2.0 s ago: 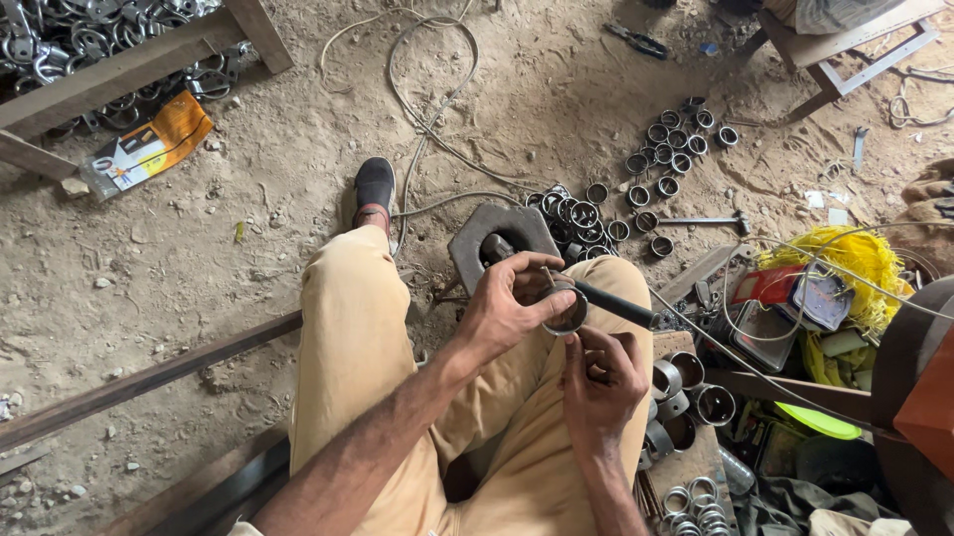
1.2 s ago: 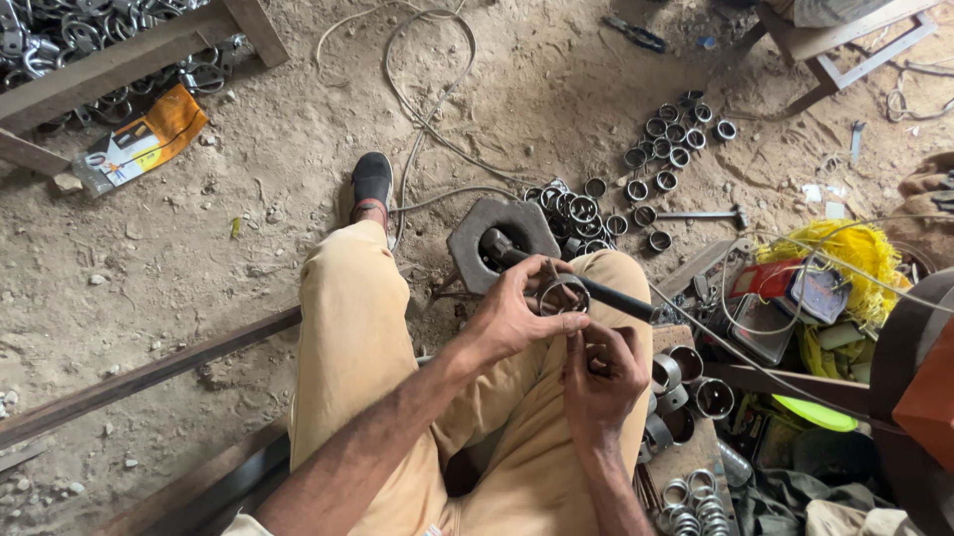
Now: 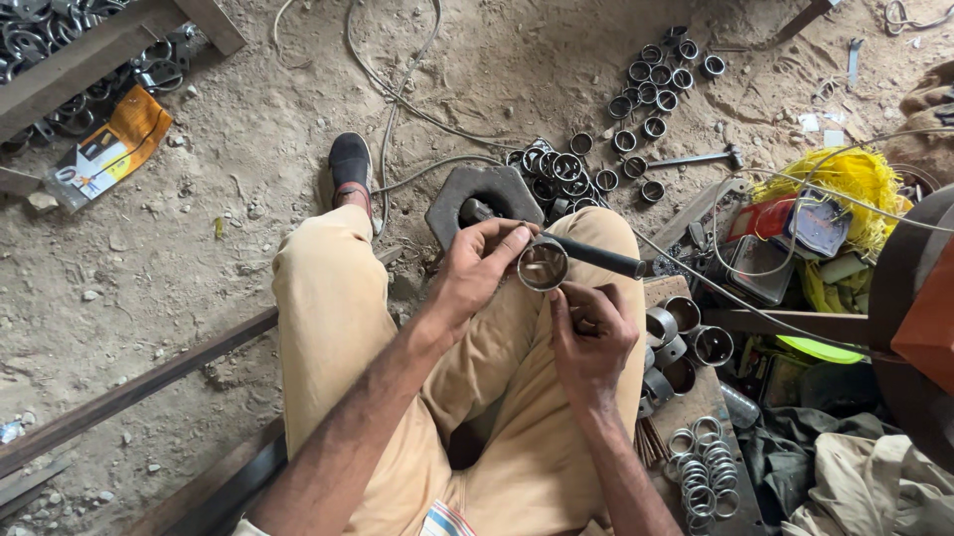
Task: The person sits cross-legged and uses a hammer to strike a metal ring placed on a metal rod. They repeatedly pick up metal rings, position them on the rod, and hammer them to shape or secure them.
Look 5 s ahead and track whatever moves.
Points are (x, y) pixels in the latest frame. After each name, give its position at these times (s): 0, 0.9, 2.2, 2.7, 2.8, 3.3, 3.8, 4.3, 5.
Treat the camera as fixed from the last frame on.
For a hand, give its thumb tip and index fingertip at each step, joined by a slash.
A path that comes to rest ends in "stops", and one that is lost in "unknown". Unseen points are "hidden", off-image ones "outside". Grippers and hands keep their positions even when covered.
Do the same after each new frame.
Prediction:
metal ring with thin rod through it: (541, 265) (542, 266) (521, 279) (501, 233) (493, 217) (449, 208) (502, 231) (516, 227) (513, 231)
hammer with dark metal handle: (559, 244) (559, 244) (559, 244) (559, 244) (553, 243) (548, 235) (620, 235) (625, 231) (603, 272)
left hand: (525, 233)/(539, 231) (524, 240)/(532, 239) (516, 307)/(530, 250) (520, 261)/(497, 216) (505, 248)/(495, 202) (470, 244)/(450, 177) (527, 243)/(495, 206) (550, 237)/(505, 216) (524, 250)/(510, 201)
right hand: (555, 293)/(561, 287) (556, 294)/(560, 292) (543, 296)/(548, 285) (589, 255)/(585, 226) (569, 250)/(573, 215) (542, 239)/(559, 235) (635, 264)/(610, 263) (639, 263)/(610, 263) (608, 307)/(624, 265)

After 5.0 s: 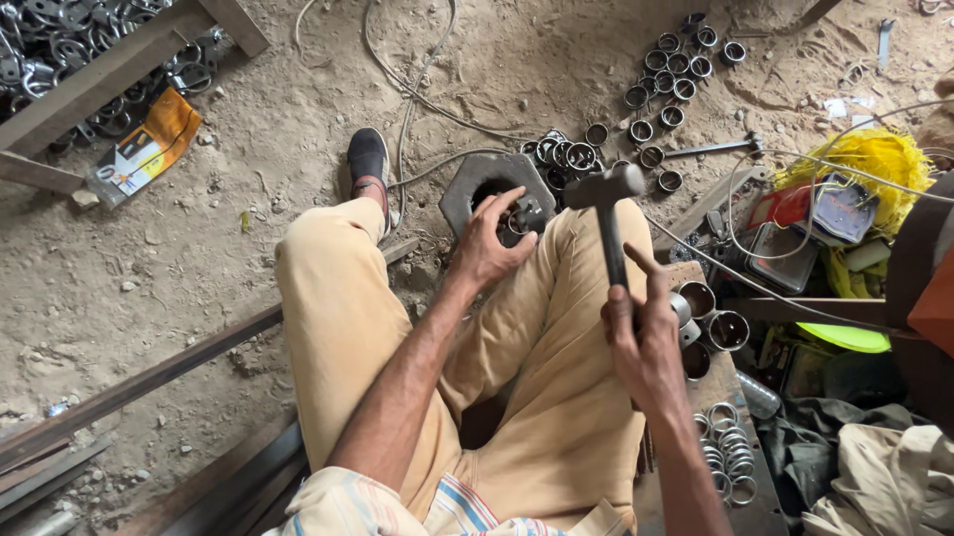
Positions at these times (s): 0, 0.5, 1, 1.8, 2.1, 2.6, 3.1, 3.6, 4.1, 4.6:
metal ring with thin rod through it: (525, 216) (526, 219) (519, 221) (510, 226) (513, 222) (526, 217) (527, 212) (513, 201) (504, 179) (508, 200)
hammer with dark metal handle: (613, 253) (583, 251) (562, 261) (547, 263) (563, 272) (602, 282) stops
left hand: (536, 235)/(521, 187) (536, 237)/(525, 190) (538, 236)/(522, 191) (541, 237)/(522, 203) (539, 235)/(524, 194) (534, 209)/(537, 191) (530, 200)/(530, 190) (500, 184)/(503, 177) (477, 173)/(489, 165) (491, 180)/(490, 177)
right hand: (617, 286)/(634, 246) (584, 296)/(599, 242) (572, 304)/(569, 251) (558, 303)/(555, 246) (569, 319)/(576, 264) (597, 307)/(618, 260) (602, 306)/(621, 261) stops

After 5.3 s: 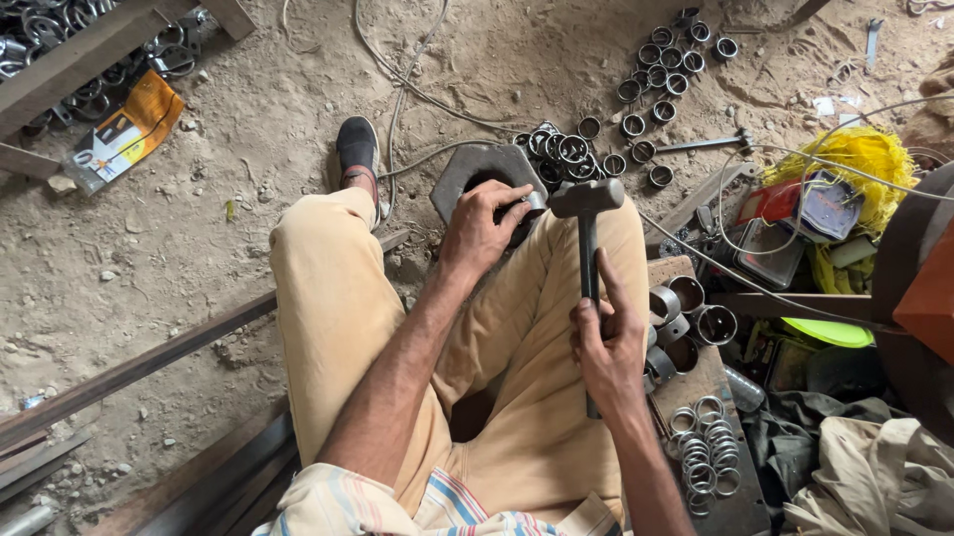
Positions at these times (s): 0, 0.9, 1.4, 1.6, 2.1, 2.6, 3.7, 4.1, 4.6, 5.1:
metal ring with thin rod through it: (528, 203) (522, 205) (524, 203) (521, 204) (522, 203) (519, 205) (494, 169) (491, 166) (489, 163) (498, 151)
hammer with dark metal handle: (589, 275) (565, 262) (563, 264) (559, 261) (568, 269) (560, 266) (611, 272) (612, 273) (613, 274) (727, 363)
left hand: (531, 206)/(531, 189) (517, 219)/(526, 190) (503, 224)/(528, 186) (494, 222)/(527, 185) (498, 213)/(527, 186) (503, 214)/(529, 184) (470, 162)/(476, 151) (462, 162)/(468, 157) (459, 160)/(466, 154) (463, 152)/(470, 145)
right hand: (580, 303)/(605, 251) (560, 299)/(575, 250) (557, 308)/(572, 256) (554, 305)/(569, 254) (564, 305)/(582, 258) (558, 307)/(570, 260) (602, 298)/(626, 251) (602, 297)/(625, 248) (609, 294)/(627, 249) (714, 412)/(744, 354)

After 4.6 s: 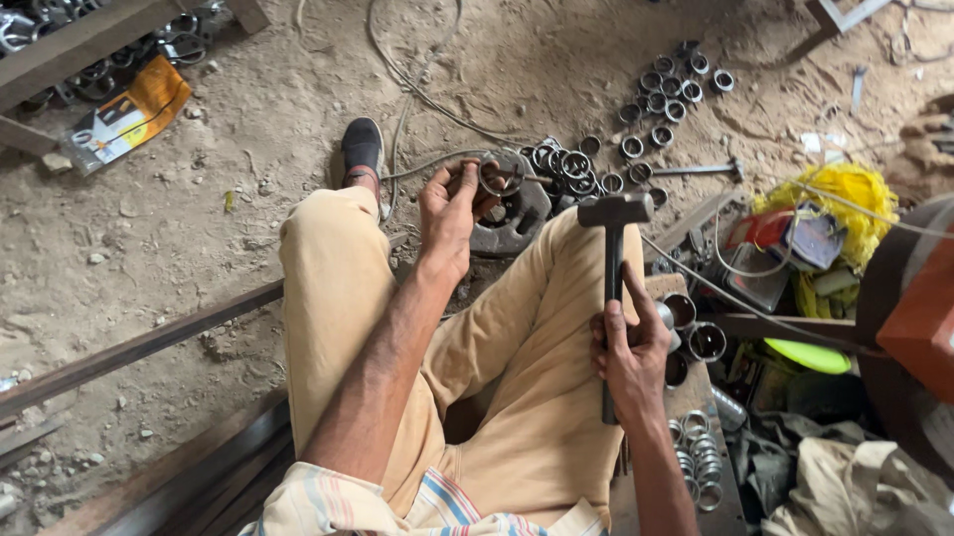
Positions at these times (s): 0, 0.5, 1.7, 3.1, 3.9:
metal ring with thin rod through it: (499, 173) (510, 163) (560, 208) (579, 208) (576, 206)
hammer with dark metal handle: (613, 287) (717, 379) (579, 421) stops
left hand: (470, 168)/(478, 163) (476, 161)/(483, 155) (533, 186)/(541, 187) (560, 211)/(564, 182) (559, 214)/(565, 178)
right hand: (609, 306)/(628, 264) (704, 424)/(734, 370) (593, 284)/(598, 236) (590, 236)/(597, 229) (587, 237)/(593, 224)

